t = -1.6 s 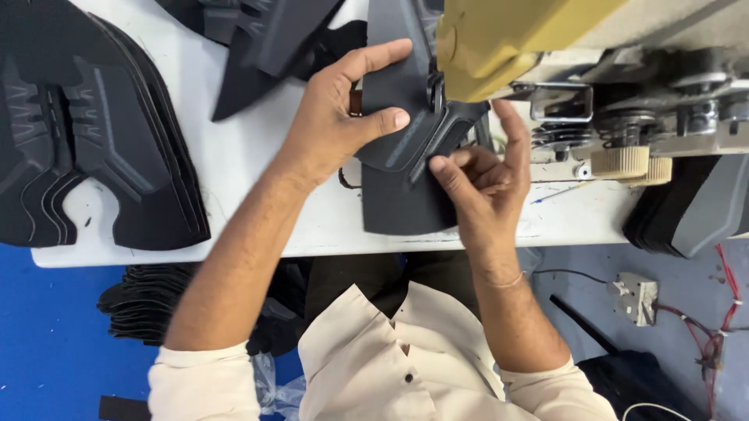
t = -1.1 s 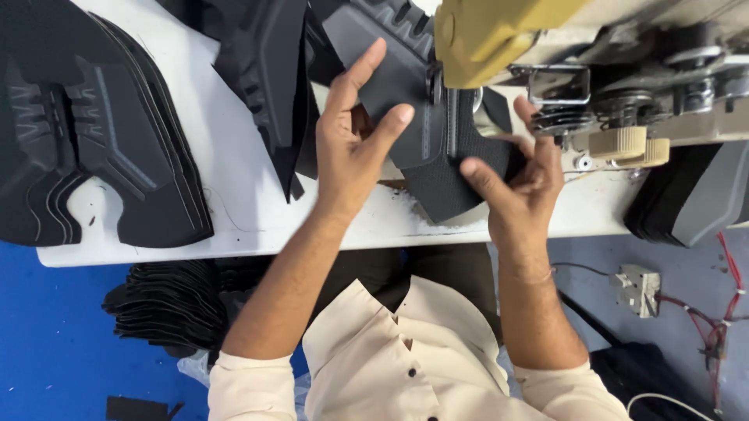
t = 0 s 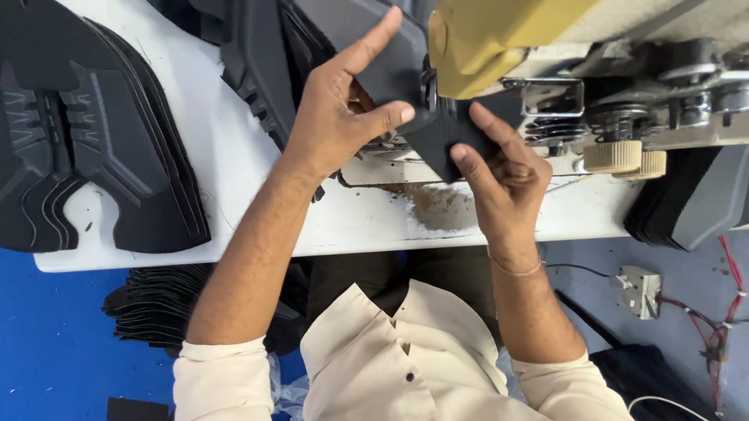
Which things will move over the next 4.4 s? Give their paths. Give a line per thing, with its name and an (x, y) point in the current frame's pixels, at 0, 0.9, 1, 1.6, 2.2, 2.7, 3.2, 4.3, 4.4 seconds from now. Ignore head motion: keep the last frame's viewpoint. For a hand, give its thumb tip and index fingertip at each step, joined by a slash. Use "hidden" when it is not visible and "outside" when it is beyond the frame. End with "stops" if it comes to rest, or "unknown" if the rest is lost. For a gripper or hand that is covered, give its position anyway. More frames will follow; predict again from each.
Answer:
black shoe upper with grey panels: (396, 64) (333, 98) (332, 90) stops
black shoe upper with grey panels: (263, 68) (263, 68) (263, 68) (291, 183) (256, 183) (231, 295) hidden hidden hidden
scissors with pale green handles: hidden (470, 157) (470, 157) (455, 164) (396, 205) (431, 181) (437, 173) (447, 176) (447, 176)
left hand: (413, 118)/(399, 19) (413, 130)/(379, 86) (414, 117)/(374, 78) (272, 196)/(252, 177) (271, 192)/(257, 178) (139, 346)/(135, 337) unknown
right hand: (456, 151)/(477, 109) (497, 81)/(510, 65) (502, 71)/(500, 72) (489, 175)/(488, 158) (422, 250)/(439, 216) (457, 220)/(456, 199) (466, 204)/(474, 183) outside (745, 243)/outside

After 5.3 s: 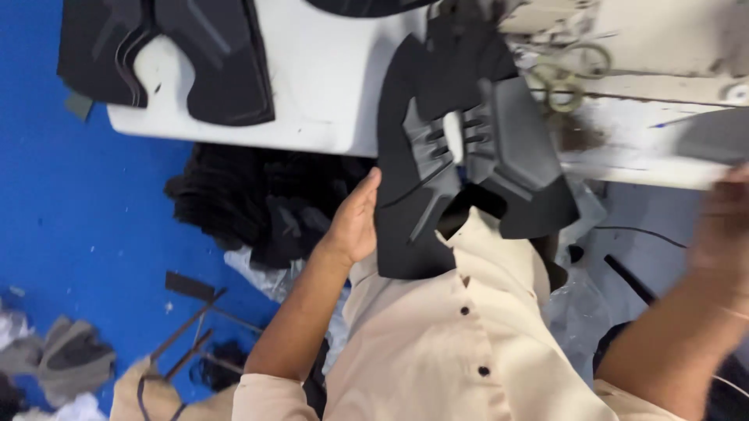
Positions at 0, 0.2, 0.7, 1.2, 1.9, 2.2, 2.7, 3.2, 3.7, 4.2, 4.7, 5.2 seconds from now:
black shoe upper with grey panels: (459, 146) (438, 131) (455, 136) (464, 132) (465, 126) (462, 127) (462, 128) (462, 133) (512, 138) (572, 15) outside outside
grey side panel piece: hidden (468, 157) (407, 172) (407, 169) (413, 162) (414, 161) (414, 163) (413, 164) (460, 164) (497, 53) outside (534, 8)
left hand: (376, 173)/(400, 166) (380, 181)/(409, 175) (399, 198)/(411, 170) (406, 198)/(407, 168) (411, 192)/(415, 165) (412, 192)/(416, 167) (412, 196)/(415, 167) (417, 182)/(406, 131) (468, 168)/(488, 129) (528, 49)/outside outside outside

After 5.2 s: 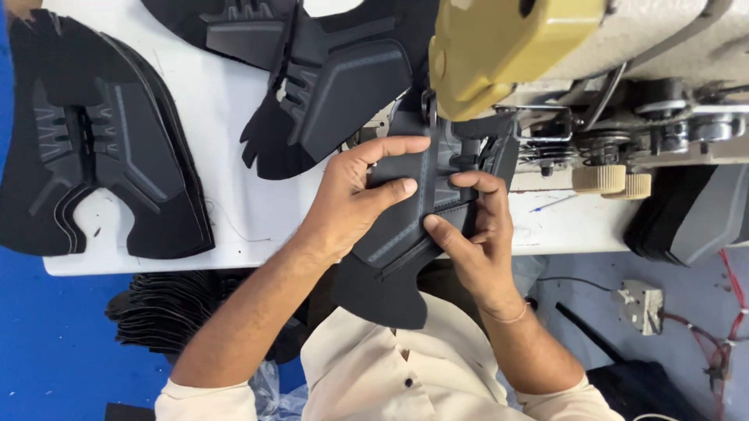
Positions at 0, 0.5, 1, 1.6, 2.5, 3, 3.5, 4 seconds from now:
black shoe upper with grey panels: (427, 193) (426, 174) (420, 153) (410, 139) (408, 131) (405, 127) (400, 94) (341, 85)
grey side panel piece: (400, 193) (400, 174) (397, 139) (396, 119) (387, 118) (391, 113) (381, 87) (342, 116)
left hand: (413, 188)/(426, 145) (412, 155)/(410, 142) (405, 147)/(405, 114) (404, 157)/(409, 70) (400, 144)/(372, 79) (399, 161)/(400, 79) (396, 127)/(381, 45) (386, 139)/(356, 91)
right hand: (428, 222)/(455, 179) (432, 190)/(470, 145) (430, 164)/(471, 121) (437, 154)/(482, 122) (451, 204)/(487, 150) (462, 208)/(476, 177) (470, 163)/(483, 138) (460, 139)/(475, 113)

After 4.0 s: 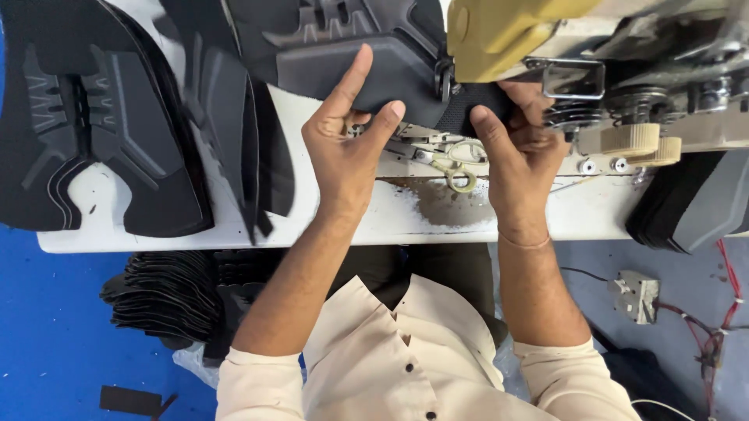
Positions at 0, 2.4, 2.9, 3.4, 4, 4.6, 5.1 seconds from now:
black shoe upper with grey panels: (228, 117) (228, 117) (228, 117) (228, 117) (228, 117) (271, 198) (156, 296)
black shoe upper with grey panels: (357, 47) (338, 61) (331, 58) (328, 66) (359, 54) stops
grey side panel piece: (357, 82) (365, 83) (357, 81) (357, 80) (389, 76) stops
scissors with pale green handles: (433, 159) (433, 159) (433, 159) (433, 159) (433, 171) (355, 200) (399, 208)
left hand: (401, 109)/(370, 56) (431, 87)/(415, 50) (432, 80)/(413, 36) (431, 84)/(417, 42) (312, 222)/(258, 206) (279, 189)/(262, 183) (138, 294)/(117, 276)

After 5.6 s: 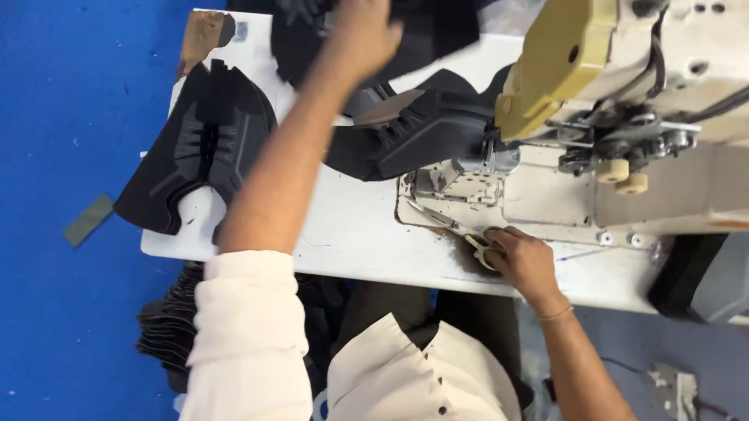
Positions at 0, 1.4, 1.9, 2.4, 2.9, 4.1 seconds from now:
black shoe upper with grey panels: (205, 146) (233, 154) (216, 172) (419, 282) (434, 277) (430, 278)
scissors with pale green handles: (459, 229) (484, 227) stops
right hand: (488, 256)/(490, 238) (731, 314)/outside unknown

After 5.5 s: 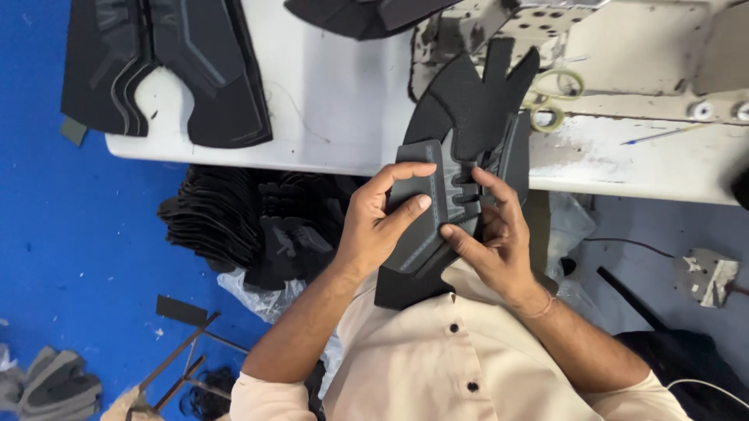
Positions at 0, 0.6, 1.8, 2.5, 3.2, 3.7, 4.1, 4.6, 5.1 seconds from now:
black shoe upper with grey panels: (462, 175) (503, 158) (507, 172) (473, 90) (511, 60) (529, 35) (529, 20) outside outside
grey side panel piece: (418, 205) (447, 170) (455, 191) (439, 81) (471, 57) (490, 42) (491, 16) outside outside
left hand: (426, 202)/(428, 169) (465, 163)/(485, 120) (477, 193)/(501, 154) (472, 80)/(518, 22) (505, 35)/outside (518, 13)/outside (492, 50)/outside (496, 4)/outside outside
right hand: (445, 233)/(474, 172) (470, 203)/(511, 149) (467, 223)/(499, 189) (456, 135)/(502, 91) (506, 90)/(569, 26) (521, 71)/outside (522, 67)/outside (534, 12)/outside (529, 14)/outside

